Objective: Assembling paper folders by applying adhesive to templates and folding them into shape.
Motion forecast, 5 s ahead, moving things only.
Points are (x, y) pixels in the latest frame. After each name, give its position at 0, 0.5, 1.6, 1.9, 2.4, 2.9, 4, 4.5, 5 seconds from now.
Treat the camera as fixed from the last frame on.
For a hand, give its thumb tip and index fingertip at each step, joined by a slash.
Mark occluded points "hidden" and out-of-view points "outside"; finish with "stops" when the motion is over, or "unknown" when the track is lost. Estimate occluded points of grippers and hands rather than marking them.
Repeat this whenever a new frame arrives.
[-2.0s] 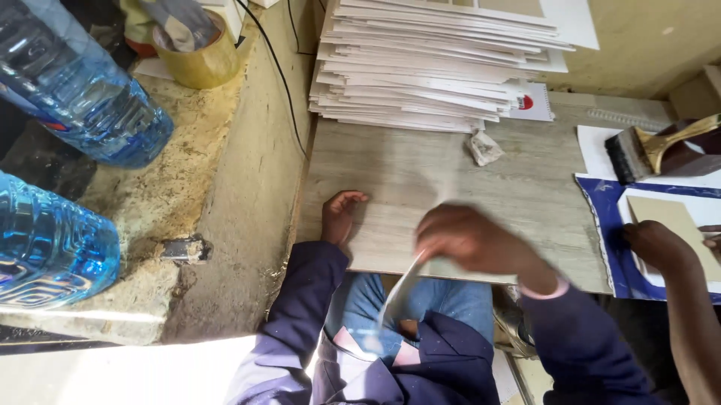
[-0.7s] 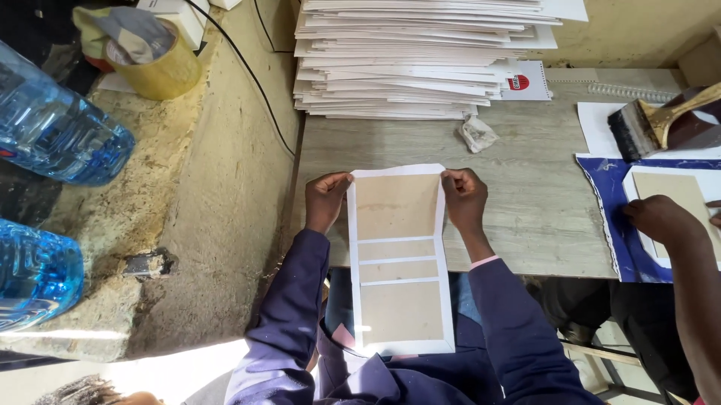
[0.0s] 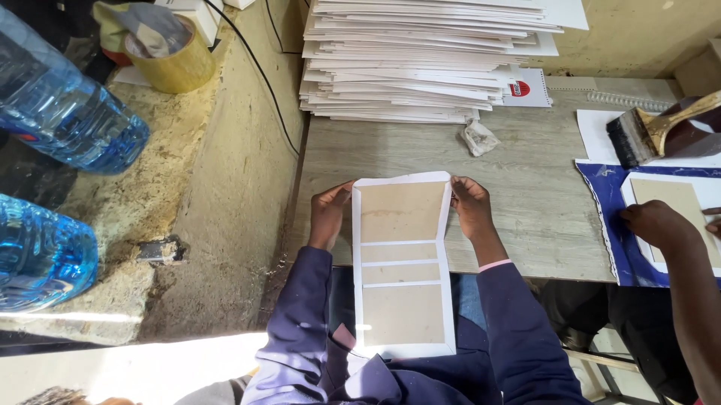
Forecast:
white paper folder template with cardboard panels: (402, 263) (405, 265) (405, 268) (404, 267) (405, 265) (407, 260) (420, 276) (435, 165) (409, 203)
crumpled white cloth: (479, 138) (479, 138) (479, 138) (479, 138) (479, 138) (414, 151) (486, 191) (485, 192) (436, 211)
left hand: (349, 188)/(355, 181) (355, 185)/(362, 180) (375, 201)/(378, 195) (379, 197)/(382, 183) (378, 201)/(382, 197) (379, 194)/(382, 184) (389, 252)/(386, 253) (438, 216)/(445, 171) (399, 201)/(383, 180)
right hand: (453, 179)/(448, 184) (448, 180)/(440, 181) (386, 204)/(407, 184) (388, 203)/(408, 192) (380, 187)/(374, 183) (415, 160)/(415, 151) (473, 197)/(475, 192) (497, 198)/(499, 193) (435, 227)/(433, 226)

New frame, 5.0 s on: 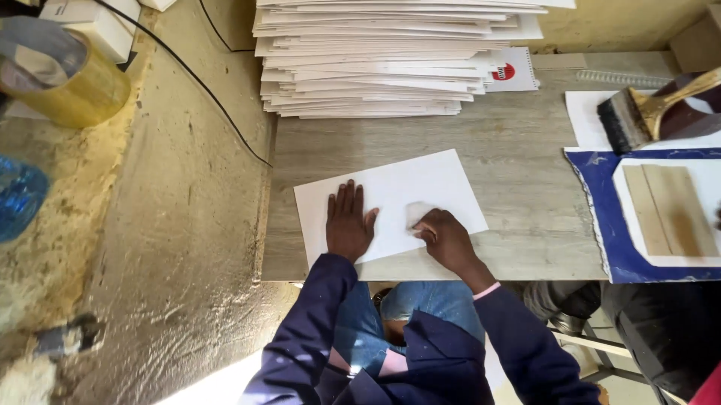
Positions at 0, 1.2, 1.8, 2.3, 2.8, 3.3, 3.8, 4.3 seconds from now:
crumpled white cloth: (419, 216) (381, 163) (366, 163) (457, 188) (366, 182) (476, 223) (416, 175) (333, 203)
left hand: (378, 209)/(361, 186) (362, 205)/(353, 187) (355, 207)/(352, 189) (355, 209)/(350, 192) (353, 209)/(348, 192) (353, 214)/(350, 192) (397, 225)/(398, 205) (389, 244)/(395, 225)
right hand: (419, 233)/(416, 231) (378, 179)/(379, 181) (364, 178)/(366, 173) (446, 198)/(451, 199) (361, 195)/(362, 194) (465, 225)/(474, 227) (410, 182)/(416, 179) (332, 204)/(335, 207)

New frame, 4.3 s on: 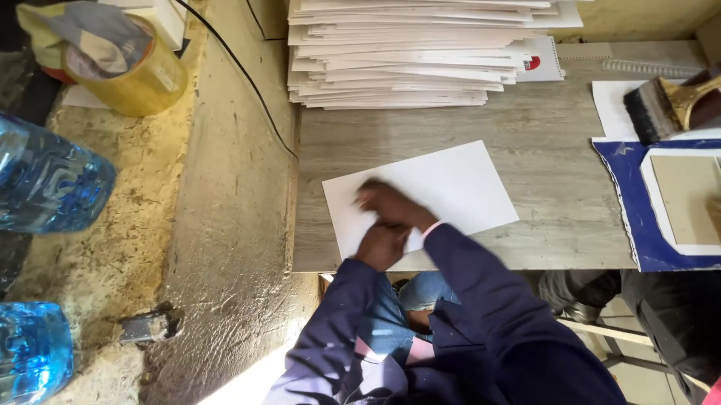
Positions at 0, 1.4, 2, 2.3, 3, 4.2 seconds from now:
crumpled white cloth: (363, 196) (421, 167) (404, 189) (434, 165) (405, 184) (308, 244)
left hand: (415, 237)/(421, 218) (387, 219)/(351, 193) (386, 217)/(352, 192) (385, 220)/(350, 194) (358, 210)/(349, 191) (293, 240)/(293, 226)
right hand: (358, 197)/(361, 200) (410, 180)/(413, 180) (392, 202)/(395, 201) (420, 172)/(424, 170) (400, 192)/(397, 193) (371, 287)/(366, 253)

